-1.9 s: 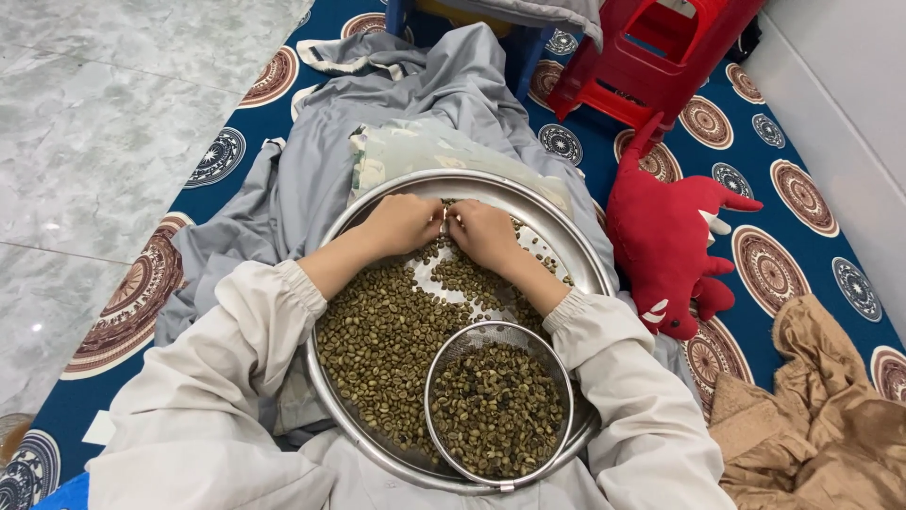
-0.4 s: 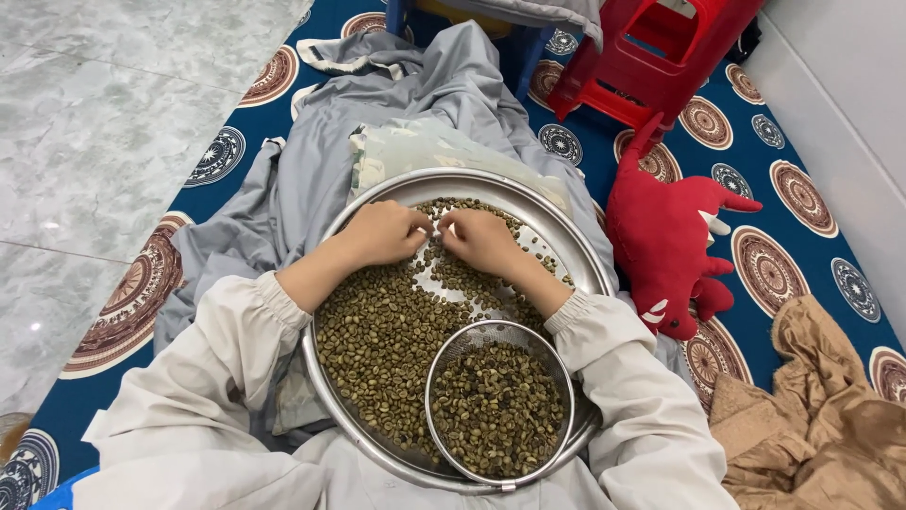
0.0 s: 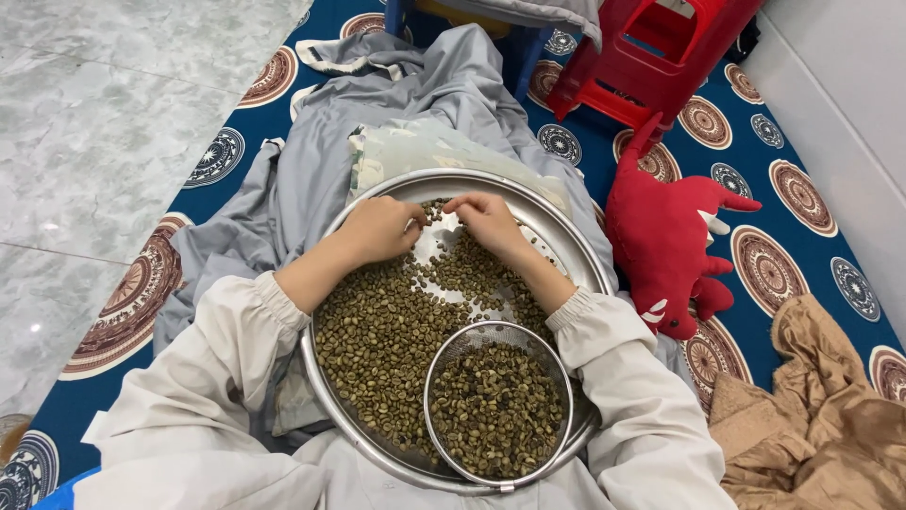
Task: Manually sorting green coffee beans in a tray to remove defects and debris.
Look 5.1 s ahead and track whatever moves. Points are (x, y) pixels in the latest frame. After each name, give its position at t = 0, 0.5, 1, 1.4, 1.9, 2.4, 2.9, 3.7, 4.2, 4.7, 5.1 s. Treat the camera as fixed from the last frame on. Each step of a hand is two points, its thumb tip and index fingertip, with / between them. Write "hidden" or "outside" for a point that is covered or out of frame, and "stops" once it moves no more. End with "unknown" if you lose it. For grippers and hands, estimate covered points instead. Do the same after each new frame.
left hand: (412, 227)/(416, 227) (415, 233)/(420, 228) (412, 200)/(416, 201) (417, 205)/(420, 211) (427, 225)/(427, 222) (412, 194)/(409, 200) (402, 223)/(400, 224) (404, 200)/(405, 209) (409, 230)/(415, 233) (403, 216)/(407, 217) (408, 216)/(410, 211)
right hand: (461, 210)/(445, 209) (449, 229)/(433, 219) (464, 224)/(452, 218) (455, 219)/(448, 216) (478, 202)/(471, 197) (435, 214)/(427, 209) (458, 190)/(453, 192) (442, 229)/(425, 221) (438, 231)/(419, 217) (432, 237)/(424, 231) (433, 225)/(429, 222)

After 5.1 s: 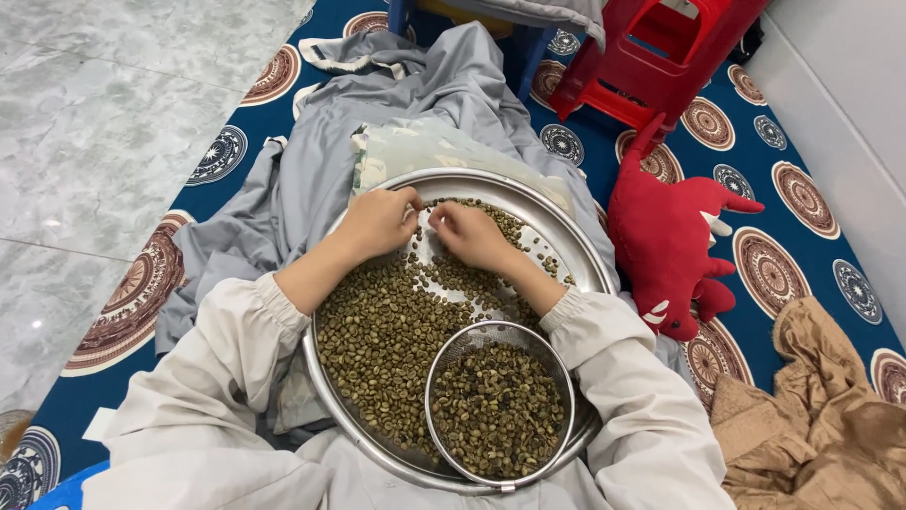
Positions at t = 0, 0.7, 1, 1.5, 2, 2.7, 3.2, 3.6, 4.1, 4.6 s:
small handful of green coffee beans: hidden (479, 205) hidden hidden hidden hidden hidden hidden (502, 196) hidden
left hand: (411, 216)/(414, 211) (426, 217)/(423, 210) (412, 186)/(415, 197) (421, 246)/(417, 245) (409, 220)/(406, 216) (424, 203)/(418, 198) (406, 182)/(411, 184) (424, 204)/(426, 205) (445, 201)/(446, 201) (444, 202)/(440, 198)
right hand: (436, 225)/(433, 222) (477, 186)/(469, 191) (450, 219)/(441, 211) (443, 220)/(432, 211) (444, 216)/(436, 208) (474, 192)/(467, 194) (444, 209)/(438, 205) (446, 214)/(444, 211) (501, 182)/(492, 177) (466, 213)/(456, 204)

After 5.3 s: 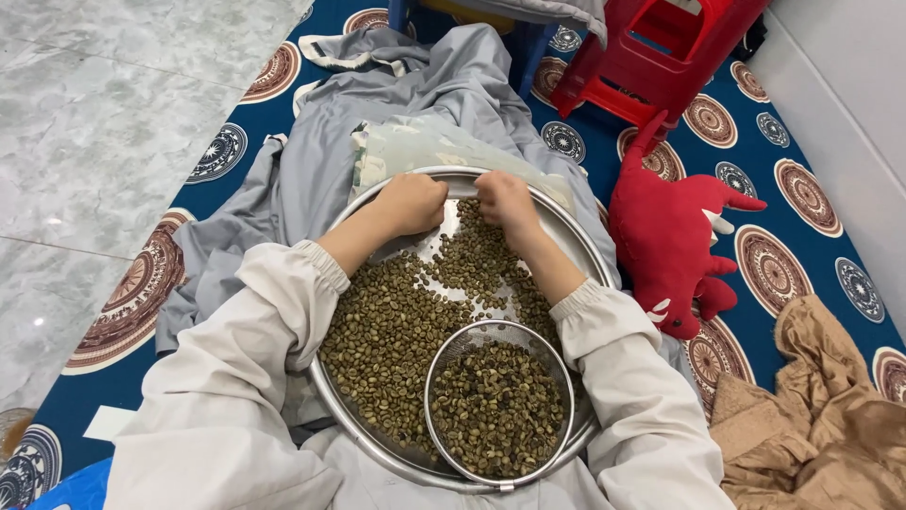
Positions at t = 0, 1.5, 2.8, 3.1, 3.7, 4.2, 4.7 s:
small handful of green coffee beans: hidden (502, 227) hidden hidden hidden (516, 242) hidden
left hand: (437, 206)/(431, 202) (436, 248)/(443, 248) (436, 249)/(442, 247) (437, 255)/(445, 253) (443, 253)/(449, 245) (461, 263)/(464, 261) (464, 246)/(460, 242)
right hand: (480, 184)/(477, 184) (502, 210)/(494, 216) (478, 250)/(470, 243) (481, 257)/(472, 249) (477, 259)/(475, 252) (507, 225)/(499, 234) (503, 272)/(502, 267)

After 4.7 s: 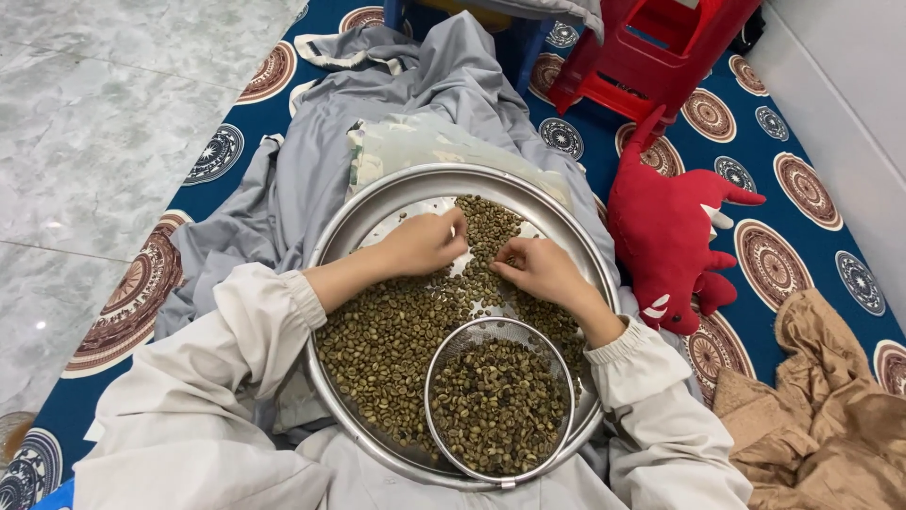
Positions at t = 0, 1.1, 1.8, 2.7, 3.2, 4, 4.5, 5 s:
left hand: (460, 242)/(457, 237) (455, 258)/(456, 254) (455, 236)/(450, 232) (458, 249)/(457, 245) (459, 252)/(458, 248) (460, 253)/(457, 249) (464, 247)/(460, 237) (436, 192)/(435, 196)
right hand: (499, 267)/(499, 262) (483, 256)/(480, 250) (479, 248)/(475, 242) (485, 257)/(477, 247) (477, 253)/(478, 248) (482, 258)/(470, 251) (478, 246)/(474, 242) (475, 256)/(467, 249)

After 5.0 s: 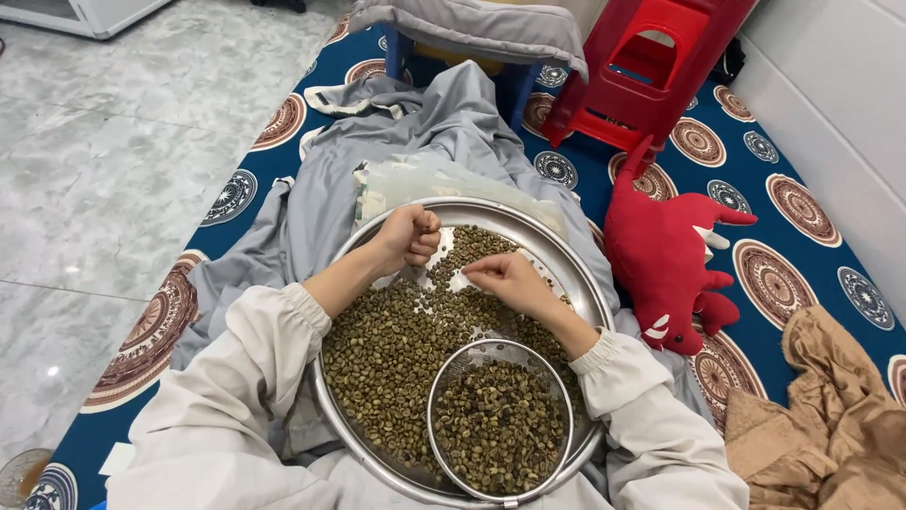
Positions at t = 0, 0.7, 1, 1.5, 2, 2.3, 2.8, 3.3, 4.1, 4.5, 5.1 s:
small handful of green coffee beans: hidden hidden (509, 254) (501, 260) (493, 267) (488, 270) hidden hidden hidden hidden hidden
left hand: (430, 220)/(429, 224) (447, 285)/(450, 285) (447, 293)/(448, 289) (448, 278)/(444, 274) (456, 264)/(457, 260) (462, 268)/(466, 266) (439, 286)/(442, 284) (459, 297)/(462, 295) (446, 241)/(435, 250) (451, 283)/(453, 282) (441, 282)/(442, 275)
right hand: (469, 280)/(462, 273) (481, 250)/(476, 254) (511, 237)/(500, 241) (479, 298)/(475, 292) (496, 250)/(490, 258) (485, 246)/(472, 264) (474, 281)/(472, 279) (474, 277)/(470, 273) (476, 285)/(470, 279) stops

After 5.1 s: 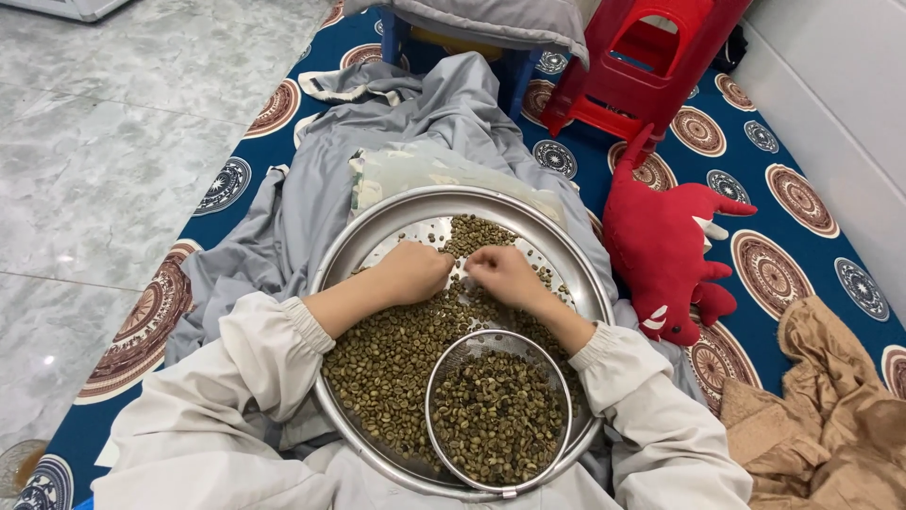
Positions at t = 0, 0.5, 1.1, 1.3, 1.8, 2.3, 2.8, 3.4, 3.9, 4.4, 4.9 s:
left hand: (439, 274)/(440, 267) (440, 275)/(441, 268) (484, 397)/(502, 411) (472, 344)/(496, 352) (439, 264)/(442, 260) (449, 278)/(445, 276) (473, 382)/(465, 380) (458, 223)/(458, 217) (454, 229)/(451, 227) (450, 217)/(450, 216) (461, 221)/(459, 213)
right hand: (471, 274)/(469, 274) (525, 379)/(512, 412) (516, 284)/(505, 276) (502, 290)/(502, 284) (502, 281)/(501, 280) (509, 267)/(508, 265) (523, 377)/(507, 371) (486, 224)/(477, 215) (475, 236)/(471, 227) (476, 223)/(470, 220) (474, 222)/(474, 219)

